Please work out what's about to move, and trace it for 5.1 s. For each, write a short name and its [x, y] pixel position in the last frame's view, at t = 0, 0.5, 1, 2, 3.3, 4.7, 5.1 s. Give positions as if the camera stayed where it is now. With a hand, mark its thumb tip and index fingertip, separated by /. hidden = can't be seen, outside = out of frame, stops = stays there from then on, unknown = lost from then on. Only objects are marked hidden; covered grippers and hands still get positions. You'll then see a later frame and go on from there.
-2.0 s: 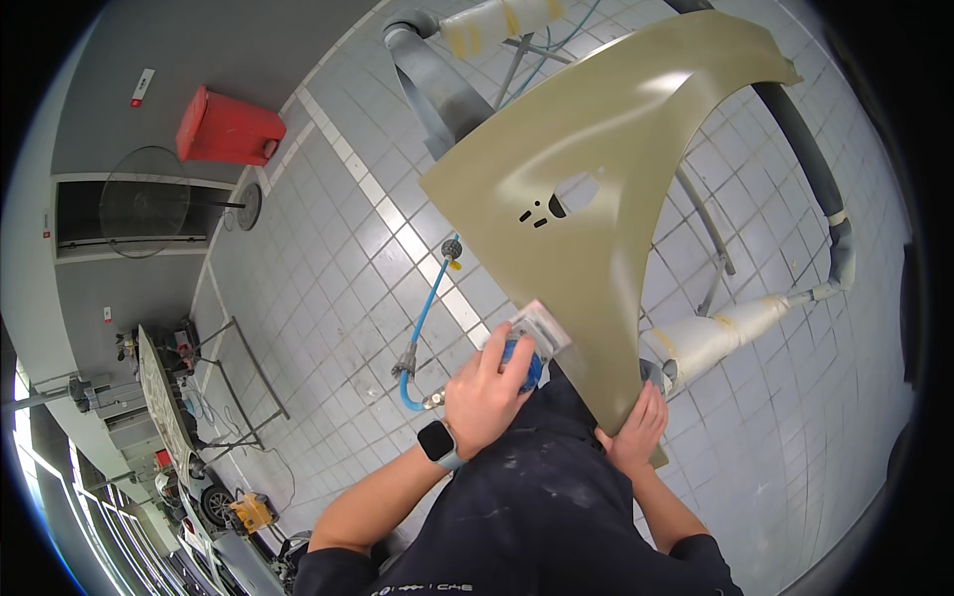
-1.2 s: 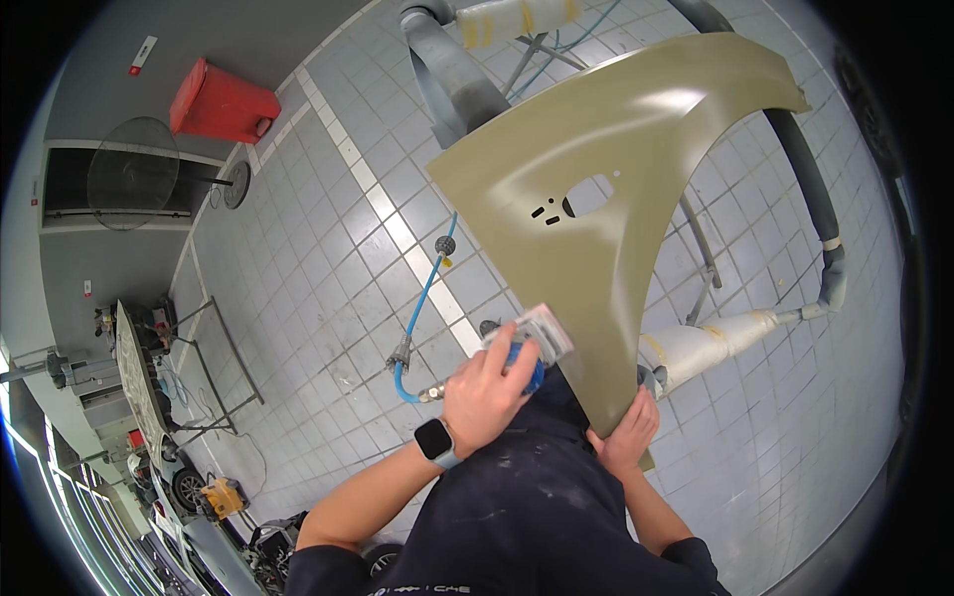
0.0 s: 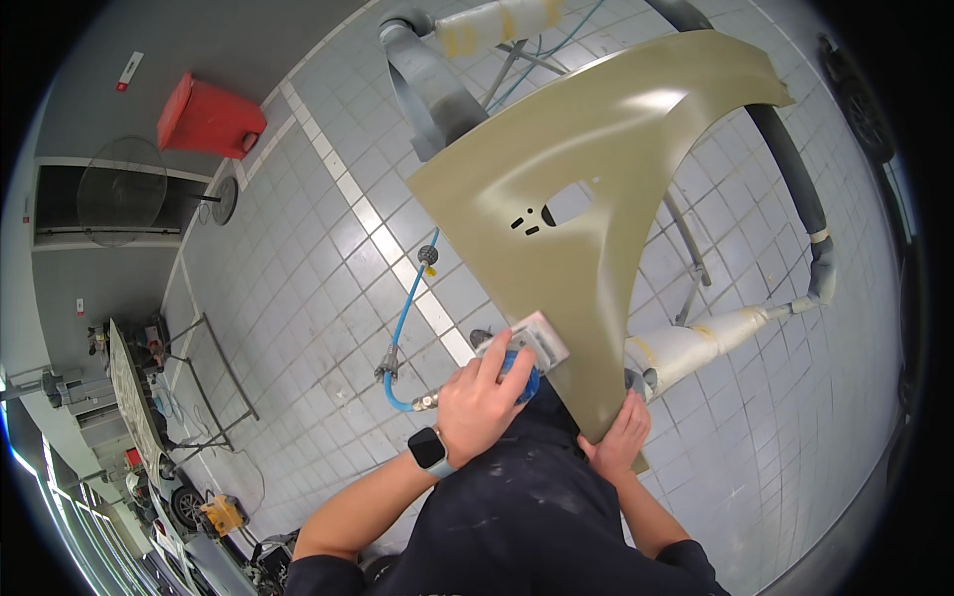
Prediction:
blue and gray pneumatic sander: [528, 356] [518, 369] [535, 370] [533, 342] [378, 341] [310, 191] [376, 183]
blue air hose: [404, 316] [411, 318] [405, 317] [401, 308] [402, 245] [287, 241] [304, 172]
left hand: [516, 399]/[528, 359] [507, 404]/[514, 367] [525, 395]/[544, 370] [520, 380]/[534, 341] [393, 356]/[351, 332] [308, 207]/[297, 171] [366, 207]/[371, 164]
right hand: [580, 434]/[630, 394] [579, 434]/[630, 393] [584, 434]/[632, 394] [584, 433]/[634, 396] [544, 385]/[538, 340] [381, 281]/[393, 264] [468, 244]/[451, 244]

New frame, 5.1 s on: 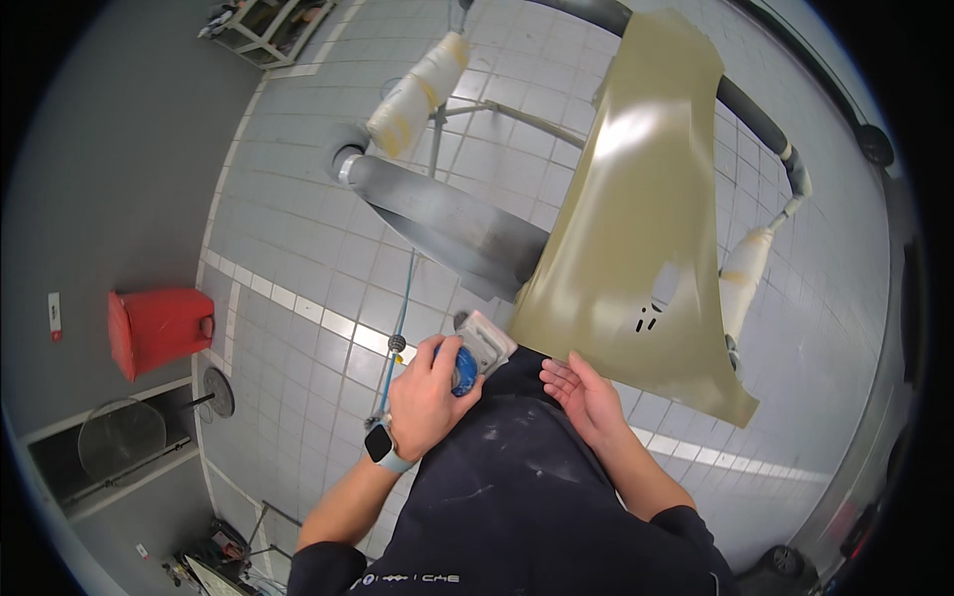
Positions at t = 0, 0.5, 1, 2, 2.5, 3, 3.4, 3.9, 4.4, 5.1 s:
blue and gray pneumatic sander: [474, 355] [434, 330] [461, 329] [419, 2] [563, 16] [593, 86] [600, 84] [591, 82] [672, 171] [702, 276]
blue air hose: [388, 384] [334, 320] [338, 285] [326, 93] outside [494, 1] [503, 5] [551, 18] [608, 40] [677, 113]
left hand: [477, 380]/[459, 340] [429, 355]/[426, 313] [446, 352]/[460, 314] [396, 26]/outside [538, 26]/[576, 1] [565, 93]/[605, 77] [573, 88]/[610, 71] [568, 84]/[608, 69] [642, 166]/[687, 161] [679, 263]/[724, 274]
right hand: [577, 352]/[555, 358] [517, 335]/[515, 353] [538, 366]/[524, 373] [664, 246]/[699, 246] [677, 233]/[712, 244] [674, 239]/[712, 248] [681, 240]/[714, 244] [707, 318]/[705, 320] [714, 365]/[728, 374] [670, 409]/[660, 384]

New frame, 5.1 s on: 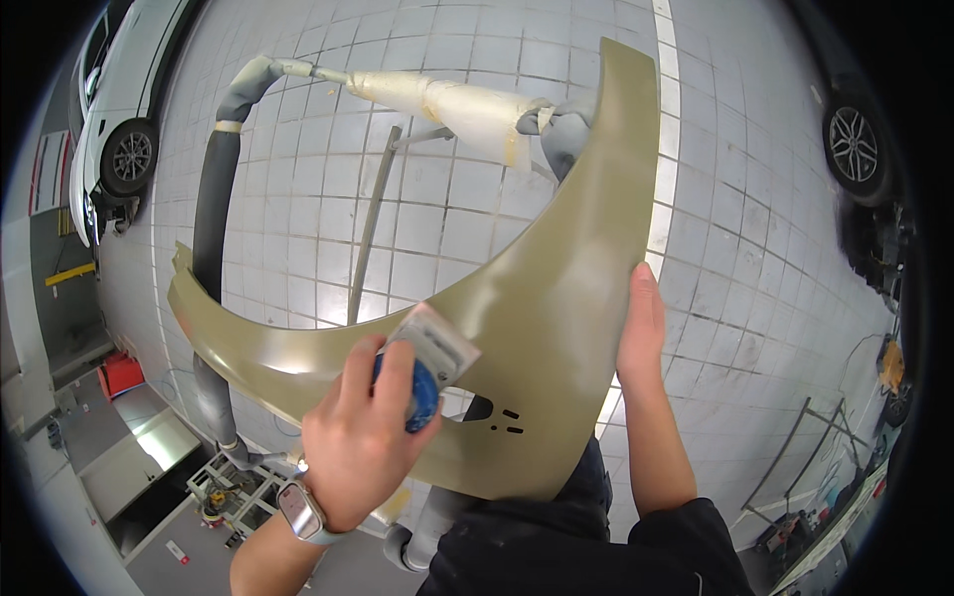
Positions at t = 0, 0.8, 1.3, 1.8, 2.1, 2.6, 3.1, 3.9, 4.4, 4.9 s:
blue and gray pneumatic sander: [425, 368] [502, 333] [359, 405] [327, 387] [313, 373] [308, 368] [428, 489] [301, 481] [320, 453] [290, 439]
blue air hose: [269, 487] [312, 450] hidden hidden hidden hidden [319, 542] [300, 529] [291, 523] [251, 512]
left hand: [422, 403]/[405, 344] [490, 379]/[494, 309] [368, 426]/[324, 388] [345, 407]/[293, 373] [330, 390]/[277, 358] [325, 388]/[273, 354] [441, 519]/[411, 489] [319, 491]/[278, 479] [350, 482]/[305, 452] [310, 465]/[272, 426]
right hand: [645, 264]/[610, 262] [639, 265]/[622, 256] [614, 272]/[648, 224] [628, 264]/[648, 219] [628, 263]/[648, 218] [629, 257]/[647, 214] [582, 282]/[607, 221] [330, 409]/[324, 385] [334, 293]/[366, 275] [330, 301]/[361, 283]

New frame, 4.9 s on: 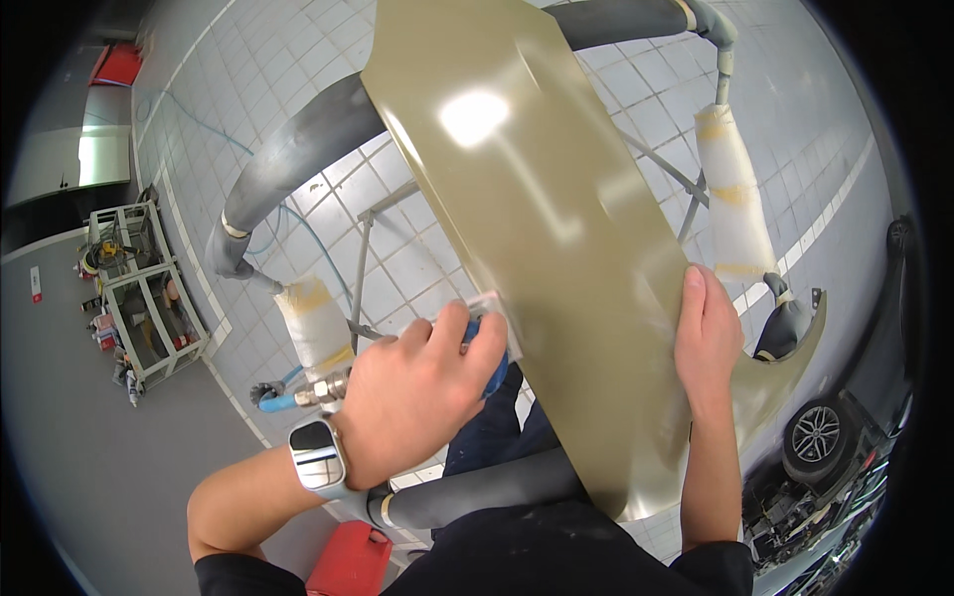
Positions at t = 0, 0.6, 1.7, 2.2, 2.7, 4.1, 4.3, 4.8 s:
blue and gray pneumatic sander: [486, 341] [484, 342] [474, 332] [474, 332] [482, 347] [472, 326] [422, 227] [244, 433]
blue air hose: [276, 402] [293, 416] [279, 405] [280, 401] [288, 412] [293, 414] [292, 464] [297, 532]
left hand: [465, 387]/[489, 310] [457, 388]/[485, 320] [449, 378]/[474, 311] [448, 375]/[467, 309] [456, 384]/[475, 319] [462, 367]/[469, 301] [421, 260]/[399, 194] [264, 448]/[222, 425]
right hand: [694, 273]/[688, 272] [687, 276]/[683, 273] [681, 276]/[684, 272] [680, 276]/[683, 272] [680, 276]/[683, 271] [687, 277]/[684, 273] [693, 273]/[687, 275] [687, 248]/[684, 263]

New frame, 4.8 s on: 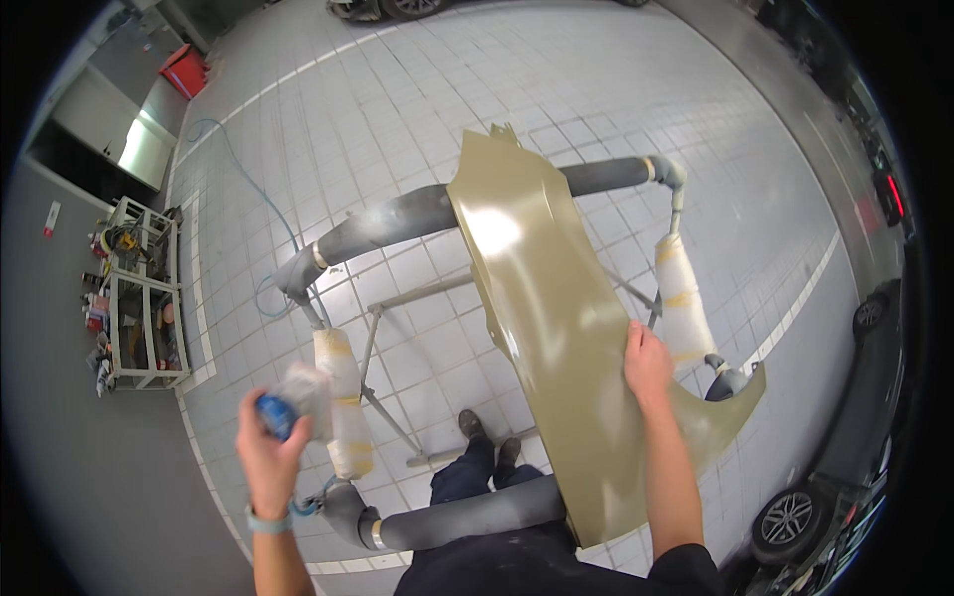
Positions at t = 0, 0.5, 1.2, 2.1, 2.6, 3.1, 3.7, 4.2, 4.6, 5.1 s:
blue and gray pneumatic sander: [291, 405] [217, 543] [150, 463] [102, 117] outside [444, 40] [487, 195] [491, 197] stops
blue air hose: [306, 510] [313, 577] [202, 509] [181, 218] [210, 89] [349, 99] [380, 141] [359, 151] stops
left hand: [305, 422]/[270, 394] [208, 546]/[199, 539] [144, 466]/[139, 456] [85, 119]/[100, 108] unknown
right hand: [635, 324]/[635, 340] [573, 451]/[572, 446] [403, 497]/[407, 499] [263, 316]/[284, 315] [276, 231]/[293, 236] [395, 159]/[397, 170] [434, 198]/[462, 228] [423, 199]/[458, 208] stops

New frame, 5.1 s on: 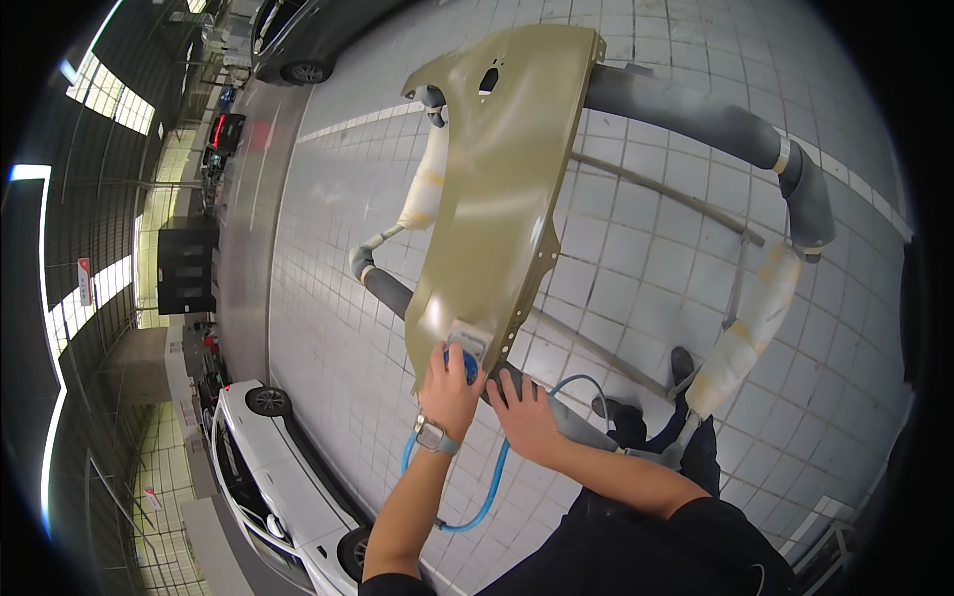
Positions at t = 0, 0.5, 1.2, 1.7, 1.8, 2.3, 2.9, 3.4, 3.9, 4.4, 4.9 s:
blue and gray pneumatic sander: [465, 353] [473, 343] [478, 330] [486, 311] [481, 325] [498, 314] [503, 300] [485, 308] [474, 322] [478, 313] [468, 349]
left hand: [478, 365]/[457, 342] [486, 354]/[467, 329] [489, 343]/[471, 320] [496, 325]/[477, 299] [491, 337]/[473, 310] [509, 342]/[498, 305] [507, 333]/[508, 298] [491, 321]/[470, 292] [483, 337]/[462, 312] [487, 324]/[467, 298] [478, 362]/[461, 334]
right hand: [509, 415]/[495, 382] [507, 413]/[494, 382] [501, 413]/[491, 385] [500, 412]/[490, 384] stops

